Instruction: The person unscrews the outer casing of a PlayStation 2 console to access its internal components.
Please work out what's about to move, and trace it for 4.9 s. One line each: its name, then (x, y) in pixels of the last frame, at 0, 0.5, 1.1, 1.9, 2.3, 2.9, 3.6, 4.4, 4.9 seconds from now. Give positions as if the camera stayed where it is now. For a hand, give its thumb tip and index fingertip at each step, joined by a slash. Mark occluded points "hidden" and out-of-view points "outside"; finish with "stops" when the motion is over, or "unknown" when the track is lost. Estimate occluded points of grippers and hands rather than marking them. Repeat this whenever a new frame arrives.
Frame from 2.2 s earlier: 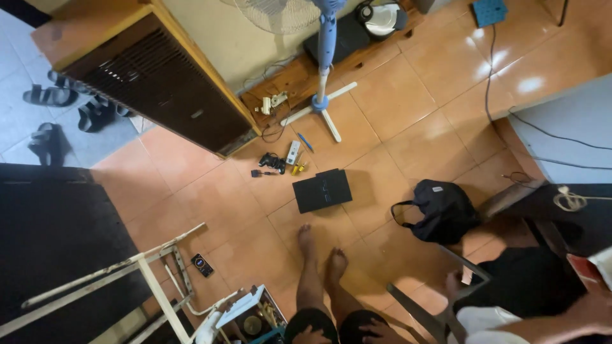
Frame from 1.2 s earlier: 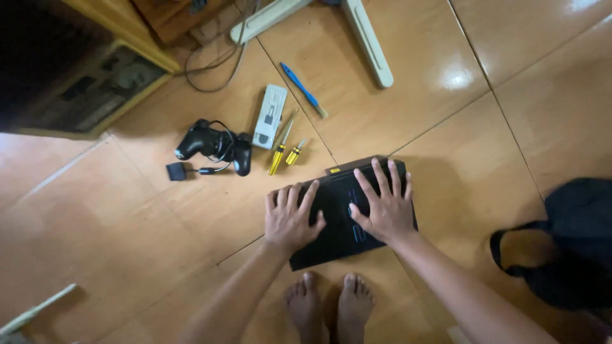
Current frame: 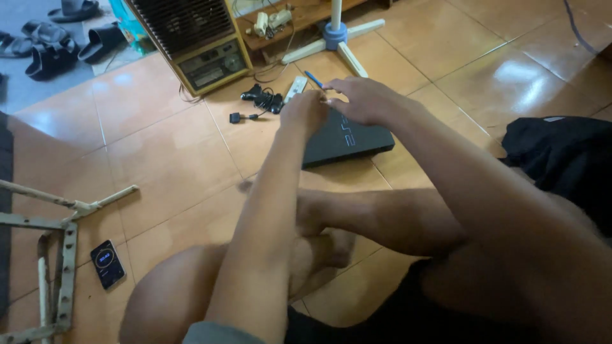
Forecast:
black PlayStation 2 console: (342, 134) (342, 134) (319, 169) (327, 159) (327, 144) (327, 160) (326, 168) (322, 156) (320, 156)
left hand: (326, 109)/(326, 103) (306, 162)/(297, 149) (302, 167)/(289, 150) (287, 158)/(271, 162) (290, 144)/(273, 139) (289, 173)/(270, 161) (293, 186)/(268, 151) (288, 147)/(272, 147) (284, 148)/(273, 149)
right hand: (332, 101)/(334, 93) (332, 165)/(334, 146) (348, 157)/(365, 135) (366, 147)/(366, 146) (356, 132)/(379, 132) (363, 172)/(378, 154) (364, 179)/(377, 157) (353, 141)/(367, 141) (351, 140)/(365, 145)

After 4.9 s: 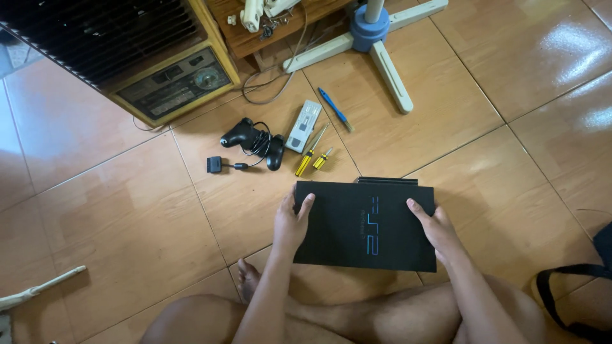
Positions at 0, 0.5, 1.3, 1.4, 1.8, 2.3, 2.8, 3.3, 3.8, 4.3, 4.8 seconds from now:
black PlayStation 2 console: (364, 226) (365, 226) (370, 222) (371, 227) (371, 243) (373, 246) (373, 239) (373, 232) (368, 238) stops
short stubby yellow screwdriver: (321, 161) (321, 161) (321, 161) (321, 161) (321, 161) (321, 161) (321, 161) (321, 161) (321, 161) (340, 164) (347, 154)
left hand: (312, 192)/(297, 187) (315, 194)/(293, 188) (319, 234)/(292, 200) (314, 246)/(286, 191) (310, 263)/(301, 212) (304, 264)/(302, 207) (306, 260)/(300, 203) (303, 233)/(294, 190) (318, 162)/(317, 156) (337, 177)/(332, 158) (333, 169)/(341, 163)
right hand: (401, 196)/(414, 201) (400, 197)/(417, 205) (412, 249)/(439, 228) (411, 255)/(440, 235) (418, 277)/(454, 234) (410, 287)/(451, 234) (416, 280)/(442, 227) (412, 270)/(435, 218) (407, 272)/(428, 220) stops

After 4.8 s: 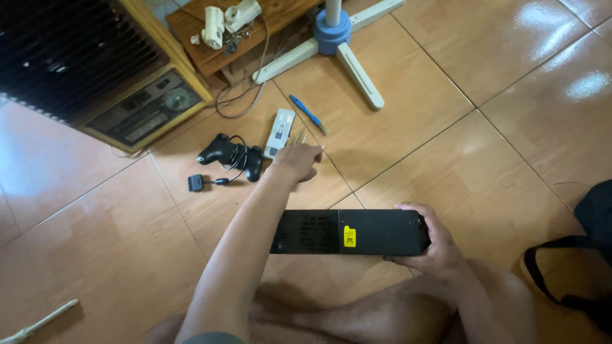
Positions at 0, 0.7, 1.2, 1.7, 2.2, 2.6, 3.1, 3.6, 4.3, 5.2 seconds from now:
black PlayStation 2 console: (346, 232) (336, 248) (332, 249) (333, 246) (331, 244) (331, 245) (332, 243) (333, 244) (336, 242) (334, 247)
short stubby yellow screwdriver: (318, 153) (260, 223) (317, 239) (331, 250) (331, 249) (340, 251) (344, 255) (338, 251) (329, 244) (333, 263)
left hand: (308, 170)/(316, 162) (276, 222)/(270, 208) (328, 233)/(321, 211) (325, 238)/(335, 208) (323, 238)/(342, 218) (338, 244)/(344, 228) (349, 243)/(351, 221) (348, 237)/(351, 224) (341, 235)/(352, 223) (338, 241)/(343, 224)
right hand: (387, 263)/(400, 209) (383, 278)/(394, 224) (375, 275)/(389, 224) (375, 269)/(393, 221) (374, 272)/(392, 221) (372, 268)/(392, 216) (373, 271)/(391, 220) (372, 268)/(391, 218) (379, 270)/(394, 217) (340, 275)/(346, 218)

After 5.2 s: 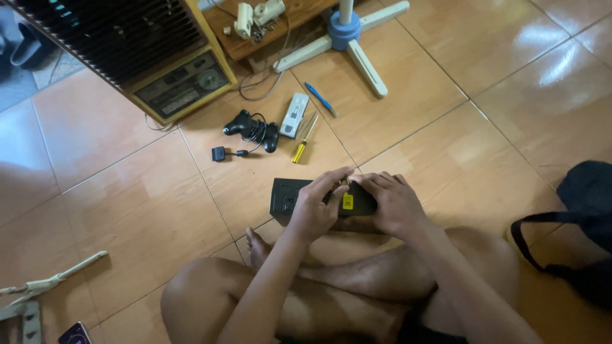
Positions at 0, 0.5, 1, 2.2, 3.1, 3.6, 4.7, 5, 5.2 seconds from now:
black PlayStation 2 console: (341, 203) (309, 202) (313, 184) (307, 185) stops
short stubby yellow screwdriver: (344, 182) (306, 176) (298, 160) (302, 160) (302, 165) (302, 157) (296, 155) stops
left hand: (347, 187)/(352, 170) (310, 181)/(308, 167) (307, 167)/(300, 152) (311, 164)/(313, 145) (314, 165)/(312, 146) (309, 160)/(312, 141) (305, 161)/(302, 142) (310, 163)/(304, 141) (303, 161)/(300, 139)
right hand: (345, 226)/(353, 180) (319, 221)/(317, 178) (316, 205)/(322, 159) (309, 205)/(317, 158) (310, 201)/(318, 158) (307, 204)/(312, 164) (306, 201)/(309, 164) stops

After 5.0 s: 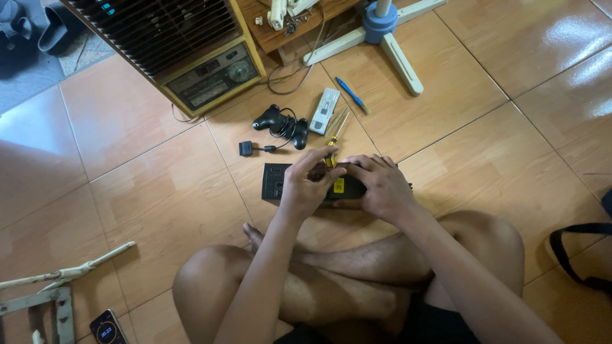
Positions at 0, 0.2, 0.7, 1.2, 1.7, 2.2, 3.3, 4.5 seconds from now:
short stubby yellow screwdriver: (330, 161) (327, 159) (331, 167) (333, 174) (333, 165) (327, 161) (322, 175) (389, 150)
left hand: (342, 168)/(336, 144) (334, 165)/(332, 143) (342, 171)/(341, 153) (352, 175)/(346, 159) (342, 169)/(346, 153) (341, 167)/(334, 147) (333, 177)/(330, 169) (382, 155)/(395, 136)
right hand: (332, 207)/(337, 170) (333, 207)/(335, 169) (333, 209)/(338, 171) (335, 206)/(343, 172) (338, 208)/(340, 169) (335, 208)/(341, 170) (335, 208)/(344, 158) (358, 204)/(393, 153)

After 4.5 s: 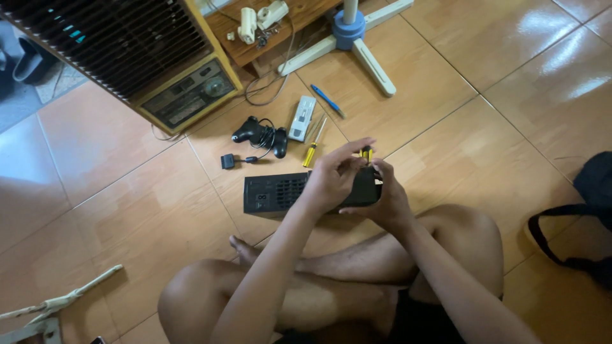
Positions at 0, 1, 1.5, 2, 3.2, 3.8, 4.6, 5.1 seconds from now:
short stubby yellow screwdriver: (366, 154) (371, 164) (374, 165) (377, 165) (379, 167) (381, 170) (374, 171) (378, 166)
left hand: (360, 159)/(370, 140) (366, 163)/(383, 158) (378, 175)/(394, 167) (379, 176)/(393, 169) (383, 174)/(394, 168) (376, 178)/(396, 165) (378, 177)/(383, 164) (380, 169)/(384, 156)
right hand: (342, 208)/(373, 156) (346, 207)/(376, 157) (343, 204)/(374, 159) (344, 204)/(375, 163) (352, 198)/(371, 159) (354, 194)/(366, 163) (349, 203)/(373, 148) (352, 191)/(375, 146)

